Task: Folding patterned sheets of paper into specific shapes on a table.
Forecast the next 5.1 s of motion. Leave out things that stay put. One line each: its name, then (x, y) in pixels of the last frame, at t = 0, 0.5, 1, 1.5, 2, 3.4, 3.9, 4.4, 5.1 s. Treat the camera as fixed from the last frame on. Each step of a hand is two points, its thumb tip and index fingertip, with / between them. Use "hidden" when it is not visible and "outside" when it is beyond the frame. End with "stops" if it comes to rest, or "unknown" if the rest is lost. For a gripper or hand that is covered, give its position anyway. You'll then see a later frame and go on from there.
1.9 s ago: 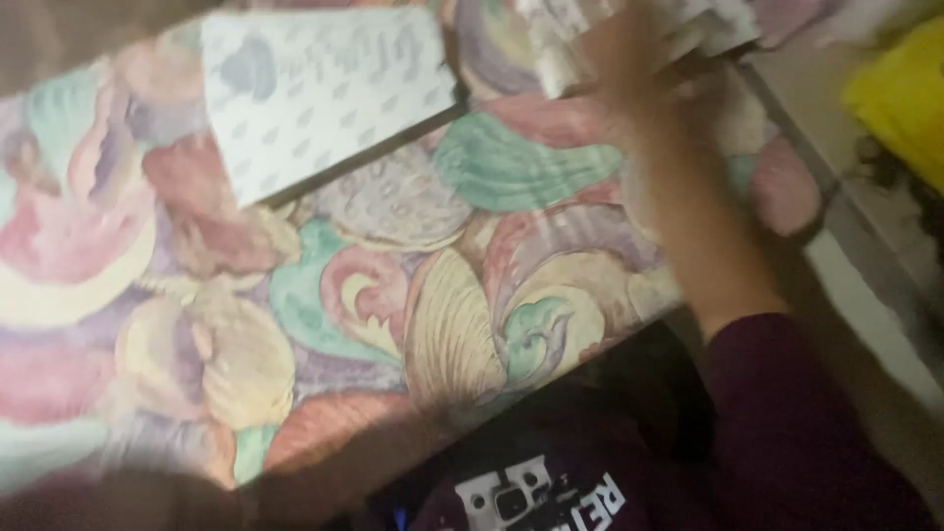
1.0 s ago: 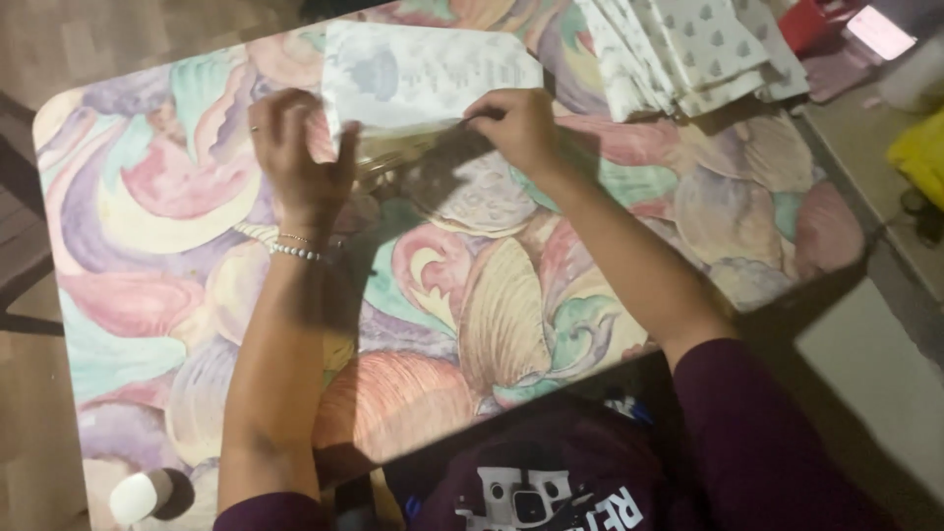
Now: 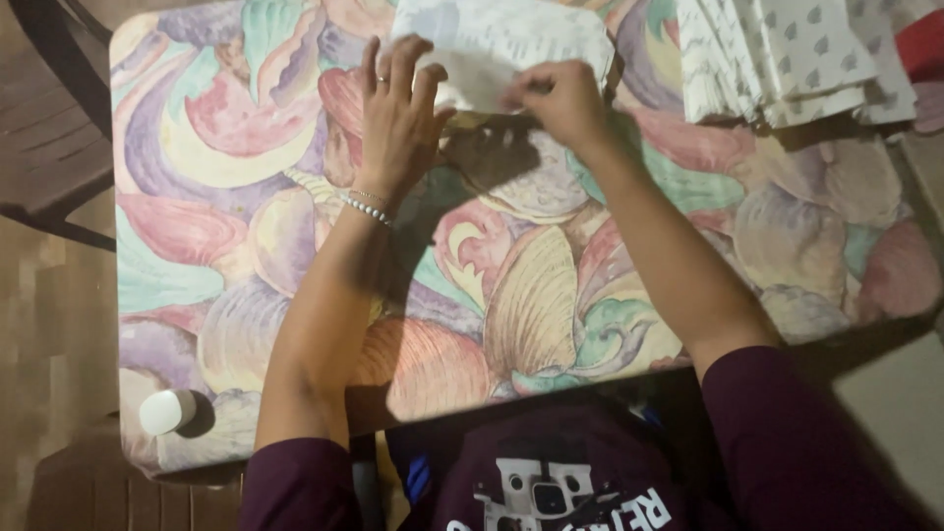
white paper sheet with leaf pattern: (494, 52) (489, 48) (489, 51) (482, 50) (496, 258) (528, 314) (526, 329) (530, 309) (523, 320)
left hand: (457, 107)/(442, 76) (433, 100)/(445, 107) (445, 93)/(446, 80) (466, 114)/(462, 112) (370, 200)/(411, 187) (406, 344)/(410, 335) (400, 348)/(411, 338) (396, 333)/(410, 314) (404, 324)/(411, 315)
right hand: (509, 94)/(503, 94) (513, 83)/(515, 66) (502, 101)/(493, 81) (513, 79)/(521, 25) (561, 336)/(537, 322) (594, 309)/(670, 247) (596, 310)/(682, 253) (606, 295)/(690, 232) (627, 277)/(676, 217)

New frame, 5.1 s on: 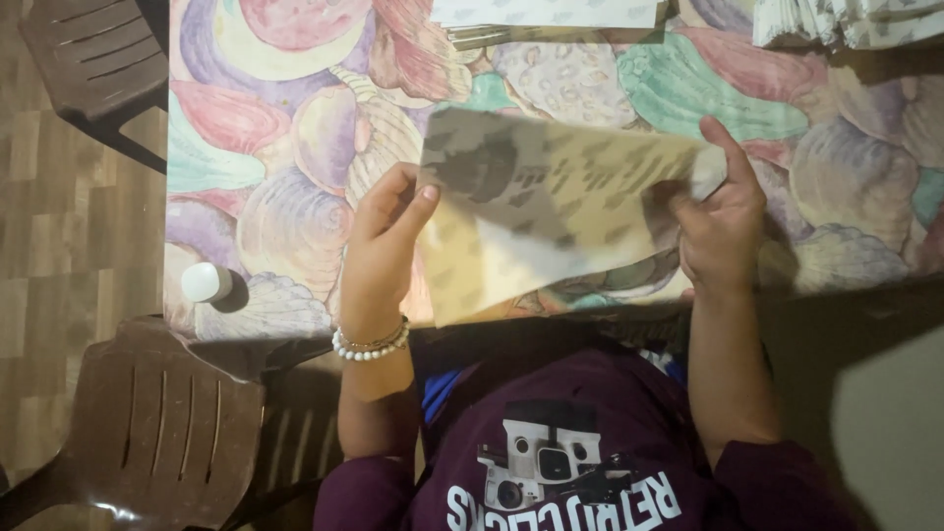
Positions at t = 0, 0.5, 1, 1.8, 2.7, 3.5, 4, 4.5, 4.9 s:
white paper sheet with leaf pattern: (553, 199) (561, 169) (556, 171) (563, 178) (555, 167) (550, 168) (532, 181) (505, 211) (492, 201)
left hand: (434, 187)/(441, 179) (438, 192)/(453, 186) (439, 186)/(453, 197) (457, 194)/(465, 187) (441, 192)/(454, 195) (407, 196)/(424, 178) (420, 197)/(436, 191) stops
right hand: (664, 185)/(726, 116) (645, 192)/(723, 133) (658, 192)/(711, 138) (650, 191)/(693, 156) (631, 194)/(645, 168) (627, 191)/(683, 136) (660, 171)/(702, 121) (552, 239)/(570, 189) (599, 208)/(577, 195)

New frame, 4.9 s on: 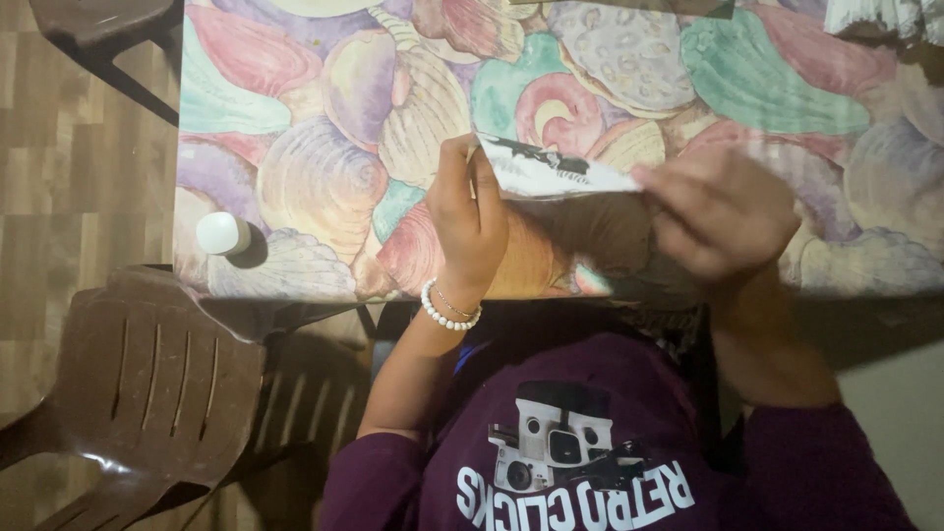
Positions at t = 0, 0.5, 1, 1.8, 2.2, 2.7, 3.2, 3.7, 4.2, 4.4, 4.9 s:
white paper sheet with leaf pattern: (553, 170) (592, 152) (587, 146) (597, 159) (587, 197) (584, 189) stops
left hand: (479, 154)/(494, 158) (480, 159)/(492, 142) (485, 159)/(493, 148) (496, 169)/(500, 182) (479, 162)/(441, 109) (485, 101)/(510, 104) (476, 114)/(508, 109) (487, 101)/(504, 106) (481, 109)/(493, 114) (487, 103)/(505, 108) (494, 117)/(484, 129)
right hand: (668, 187)/(648, 171) (643, 91)/(654, 93) (638, 91)/(652, 85) (643, 75)/(662, 89) (572, 105)/(573, 113) (556, 107)/(559, 116) (557, 112)/(556, 108) (603, 104)/(587, 116) (609, 114)/(593, 115) (611, 121)/(593, 115) (615, 122)/(568, 107)

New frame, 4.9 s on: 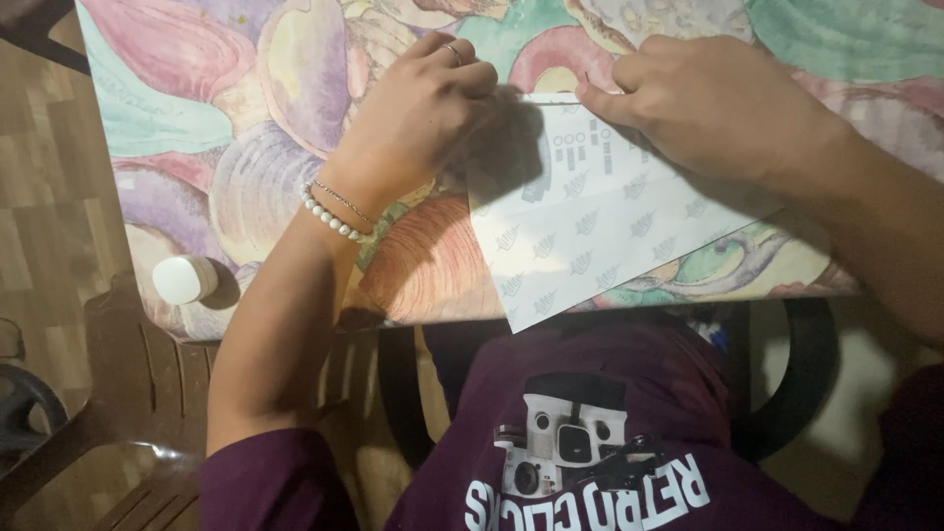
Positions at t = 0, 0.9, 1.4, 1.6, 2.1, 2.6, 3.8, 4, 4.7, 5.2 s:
white paper sheet with leaf pattern: (602, 192) (593, 192) (617, 196) stops
left hand: (486, 105)/(473, 125) (425, 115)/(434, 96) (534, 147)/(533, 91) (553, 147)/(548, 91) (507, 156)/(530, 129) (509, 158)/(553, 97) (535, 155)/(576, 103) (542, 156)/(592, 90) (607, 167)/(610, 117) (625, 161)/(643, 97)
right hand: (644, 107)/(581, 85) (635, 101)/(554, 93) (680, 120)/(647, 105) (735, 118)/(691, 97) (750, 93)/(713, 83) (757, 94)/(711, 82) (763, 128)/(666, 93) (754, 124)/(663, 93) (754, 137)/(708, 107) (754, 134)/(718, 117)

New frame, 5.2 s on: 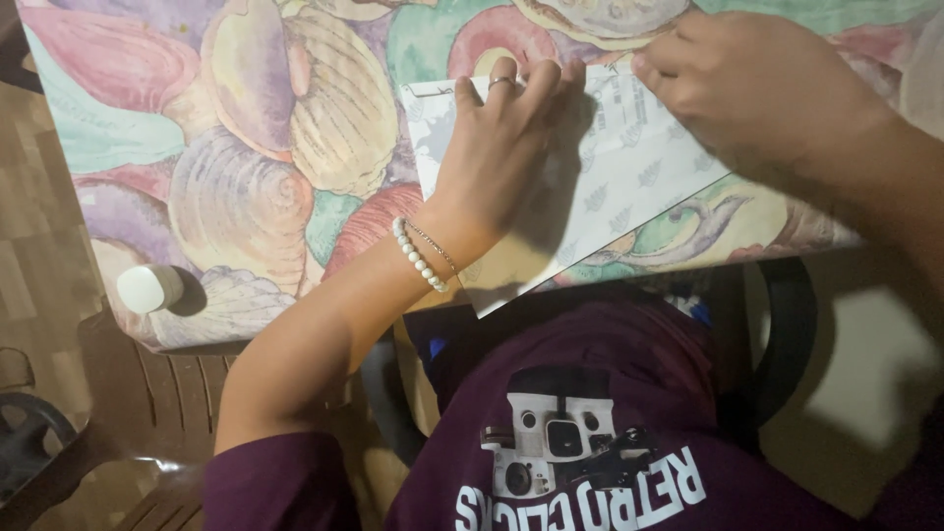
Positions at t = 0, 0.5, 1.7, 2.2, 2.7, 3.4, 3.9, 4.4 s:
left hand: (566, 130)/(572, 63) (579, 113)/(572, 57) (547, 144)/(563, 62) (475, 138)/(478, 73) (473, 148)/(497, 90) (492, 134)/(557, 58) (509, 112)/(539, 79) (569, 92)/(579, 77)
right hand: (690, 91)/(654, 78) (685, 89)/(611, 64) (642, 133)/(609, 77) (710, 81)/outside (688, 76)/(666, 50) (704, 76)/(643, 46) (696, 78)/(706, 86) (812, 74)/(781, 31)

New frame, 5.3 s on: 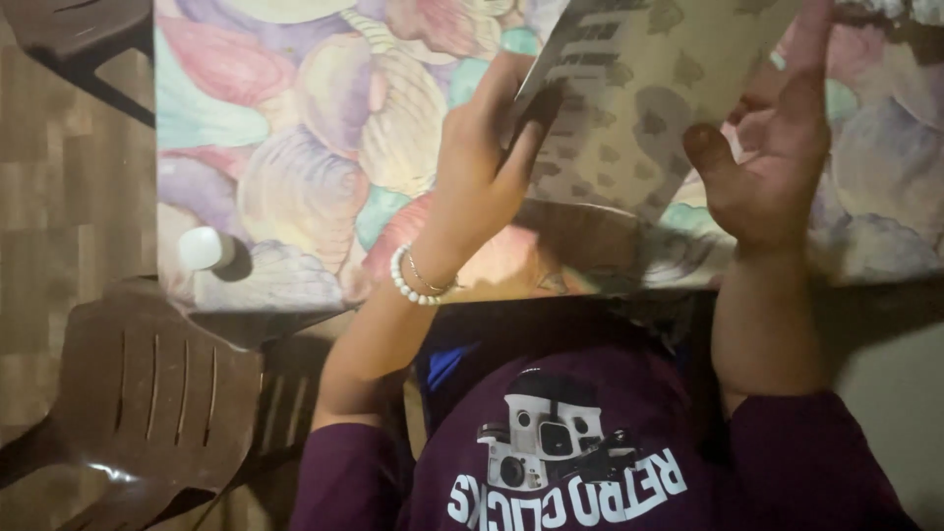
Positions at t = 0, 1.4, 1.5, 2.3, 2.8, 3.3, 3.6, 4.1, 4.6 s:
white paper sheet with leaf pattern: (649, 103) (605, 193) (621, 174) (657, 192) (645, 190) stops
left hand: (544, 99)/(548, 90) (491, 181)/(502, 173) (488, 186)/(499, 174) (525, 241)/(527, 237) (525, 246)/(527, 243) (530, 253)/(528, 252) stops
right hand: (692, 122)/(824, 4) (602, 172)/(564, 129) (573, 211)/(555, 174) (549, 302)/(545, 266) (582, 241)/(570, 234) (580, 244)/(574, 236) (585, 245)/(577, 240) (587, 250)/(577, 241) (575, 248)/(574, 237)

